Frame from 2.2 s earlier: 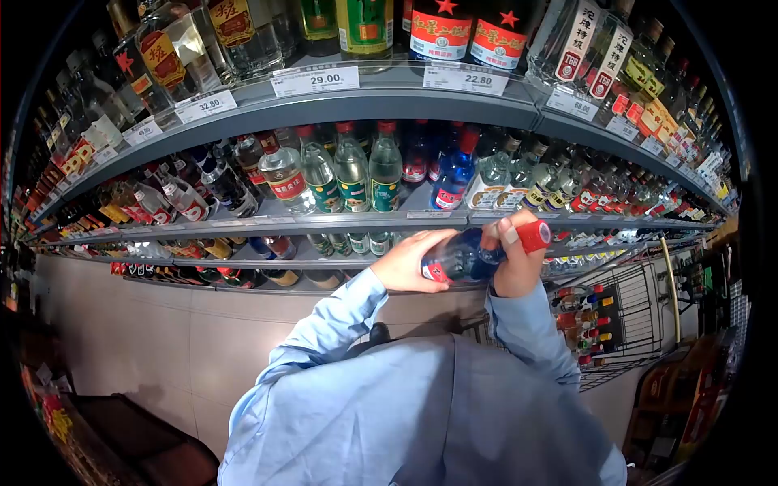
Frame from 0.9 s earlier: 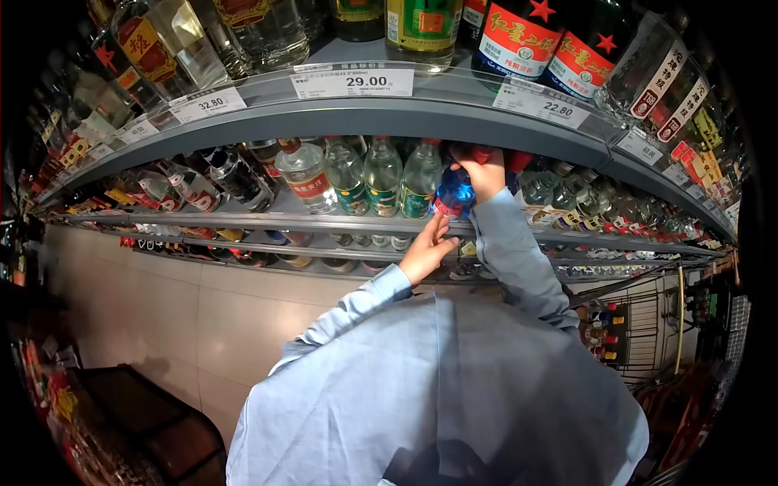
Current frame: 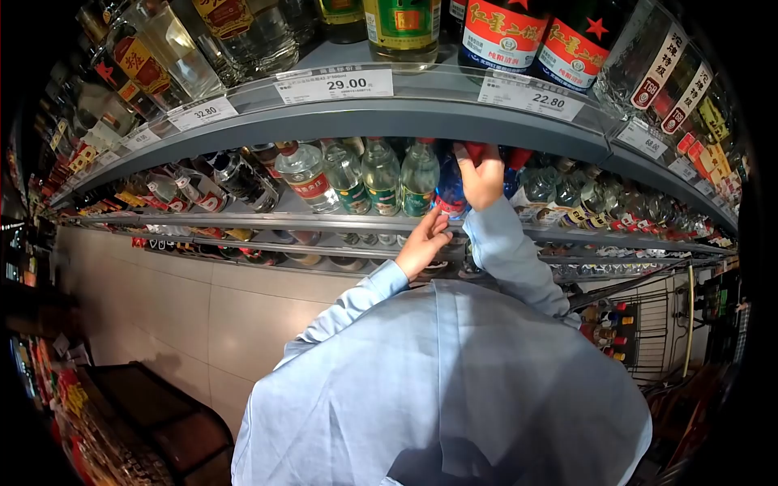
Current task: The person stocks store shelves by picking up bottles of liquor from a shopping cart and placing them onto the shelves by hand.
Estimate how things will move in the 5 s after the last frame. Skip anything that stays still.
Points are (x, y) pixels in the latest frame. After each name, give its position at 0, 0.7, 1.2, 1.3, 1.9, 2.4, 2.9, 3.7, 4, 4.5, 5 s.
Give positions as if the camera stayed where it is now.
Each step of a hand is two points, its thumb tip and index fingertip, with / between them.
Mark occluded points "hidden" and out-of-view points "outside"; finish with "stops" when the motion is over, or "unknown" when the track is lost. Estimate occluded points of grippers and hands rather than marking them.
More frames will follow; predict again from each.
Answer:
wire shopping cart with yellow handle: (632, 328) (632, 328) (632, 328) (632, 328) (632, 328) (632, 328) (632, 328) (603, 357) (605, 368) (603, 367) (594, 364)
left hand: (447, 235)/(440, 207) (441, 246)/(440, 212) (429, 255)/(434, 255) (428, 262)/(432, 263) (464, 305)/(466, 306) (521, 389)/(524, 387) (521, 411)/(524, 407) (505, 384)/(518, 373) (501, 379)/(518, 361) (513, 382)/(515, 355) (508, 379)/(514, 357)
right hand: (457, 146)/(469, 128) (459, 147)/(474, 127) (489, 197)/(490, 186) (494, 232)/(487, 238) (533, 312)/(521, 324) (561, 397)/(553, 400) (560, 411)/(550, 418) (516, 392)/(524, 387) (516, 396)/(523, 389) (504, 402)/(506, 390) (555, 371)/(567, 365)

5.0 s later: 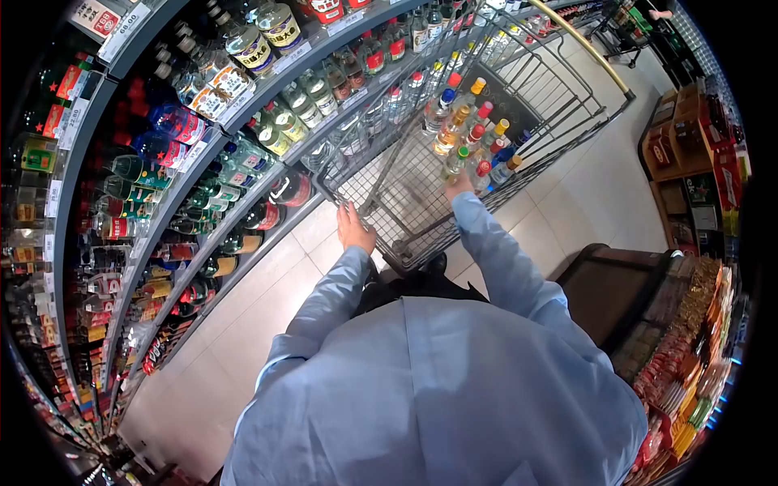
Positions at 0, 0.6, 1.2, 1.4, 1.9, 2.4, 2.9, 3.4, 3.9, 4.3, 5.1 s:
yellowish liquor bottle with green label and cap: (455, 164) (452, 156) (436, 166) (427, 180) (259, 253) (104, 288) hidden hidden (21, 189) stops
wire shopping cart with yellow handle: (474, 140) (463, 122) stops
left hand: (371, 227)/(349, 203) (395, 235)/(386, 216) (395, 215)/(384, 198) (400, 220)/(405, 199) (287, 274)/(298, 240) (148, 301)/(144, 266) (40, 252)/(15, 246) (31, 206)/(14, 204) (34, 201)/(25, 190) (36, 197)/(37, 182) (32, 202)/(20, 192)
right hand: (442, 180)/(454, 165) (445, 150)/(450, 143) (435, 131)/(439, 137) (463, 89)/(462, 110) (335, 137)/(336, 125) (109, 199)/(111, 197) unknown

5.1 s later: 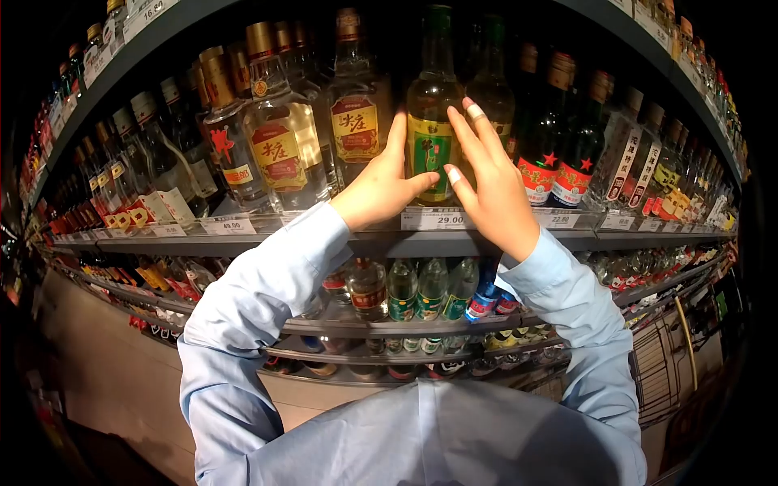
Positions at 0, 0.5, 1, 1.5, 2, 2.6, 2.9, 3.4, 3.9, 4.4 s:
wire shopping cart with yellow handle: (656, 362) (656, 362) (656, 362) (656, 362) (626, 431) (618, 464) (598, 455) (563, 458) (532, 464) (510, 476)
left hand: (439, 177)/(401, 115) (436, 175)/(401, 117) (422, 285)/(435, 238) (481, 396)/(488, 393) (496, 449)/(502, 443) outside/(489, 476) (470, 481)/(475, 470) (450, 476)/(451, 464) (426, 471)/(425, 468) (402, 470)/(395, 466)
right hand: (458, 169)/(459, 113) (455, 175)/(452, 129) (494, 267)/(492, 246) (534, 418)/(543, 407) (526, 471)/(533, 468) (522, 482)/(531, 473) (511, 485)/(523, 476) outside/(485, 485) outside/(483, 480) outside

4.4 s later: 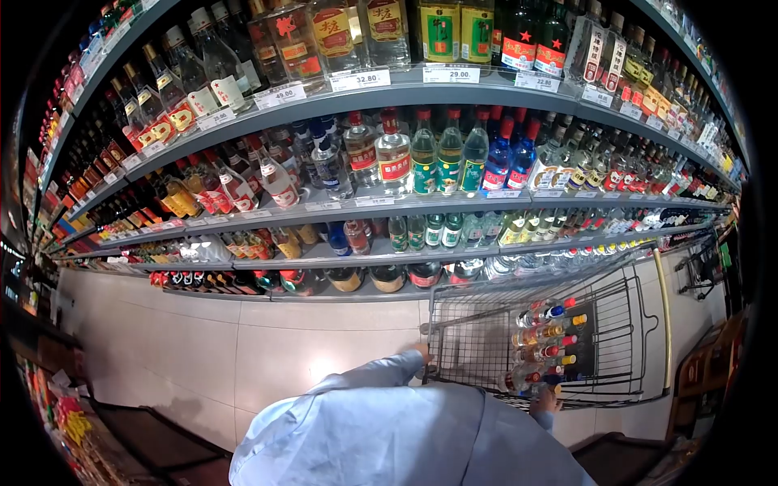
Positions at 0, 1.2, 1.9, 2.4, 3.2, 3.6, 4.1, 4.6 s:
clear liquor bottle with red label and cap: (519, 380) (527, 381) (512, 382) (522, 378) (547, 356) (435, 356) (282, 284) (319, 173)
left hand: (436, 358)/(427, 357) (464, 377)/(464, 372) (463, 380)/(464, 375) (475, 372)/(479, 353) (500, 369)/(507, 358) (442, 366)/(455, 355) (342, 318)/(355, 291) (348, 206)/(347, 167)
right hand: (532, 402)/(542, 388) (506, 385)/(517, 374) (505, 376)/(508, 369) (514, 372)/(519, 364) (525, 290)/(514, 295) (460, 288)/(458, 289) (359, 241)/(362, 246) (340, 143)/(345, 152)

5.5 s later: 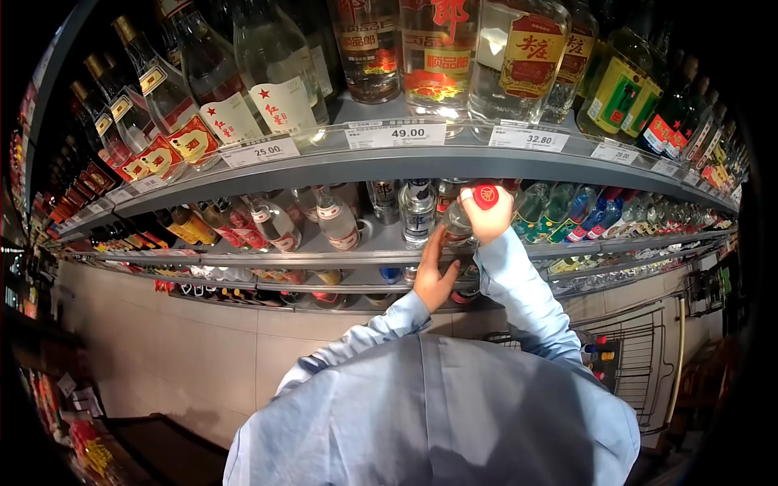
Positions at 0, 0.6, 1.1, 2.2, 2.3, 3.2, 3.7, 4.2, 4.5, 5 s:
clear liquor bottle with red label and cap: (459, 226) (454, 218) (453, 219) (457, 209) stops
flat clear liquor bottle with gold cap: hidden hidden hidden (565, 415) (565, 415) (563, 420) (560, 418) (541, 414) (537, 406) (533, 398)
left hand: (455, 263)/(442, 226) (454, 262)/(440, 224) (442, 261)/(437, 233) (435, 345)/(437, 346) (441, 353)/(443, 354) (527, 432)/(527, 431) (523, 423)/(522, 423) (516, 417)/(517, 416) (510, 414)/(510, 412) (502, 415)/(500, 416)
right hand: (462, 190)/(468, 192) (455, 176)/(471, 161) (453, 187)/(475, 167) (468, 357)/(469, 351) (482, 362)/(484, 357) (576, 415)/(580, 410) (569, 418)/(571, 415) (544, 412)/(550, 410) (535, 405)/(541, 397) (529, 393)/(532, 386)

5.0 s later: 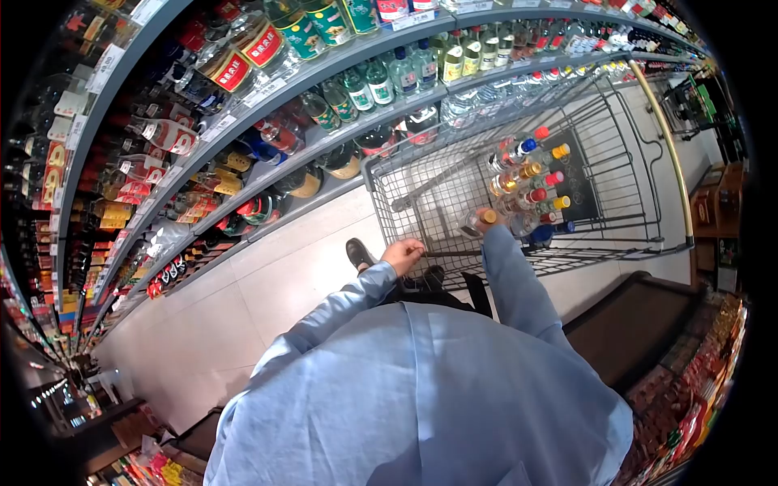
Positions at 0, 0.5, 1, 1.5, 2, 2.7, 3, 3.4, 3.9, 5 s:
flat clear liquor bottle with gold cap: (477, 224) (457, 213) (314, 239) (133, 233) (112, 230) (108, 142) outside hidden hidden hidden
left hand: (421, 250)/(422, 252) (441, 243)/(426, 190) (364, 277)/(350, 224) (179, 253)/(181, 217) (147, 248)/(152, 223) (158, 174)/(158, 141) (148, 18)/outside unknown
right hand: (470, 220)/(474, 211) (475, 182)/(481, 181) (292, 214)/(283, 165) (114, 196)/(118, 169) (94, 197)/(102, 180) (95, 107)/(105, 91) unknown

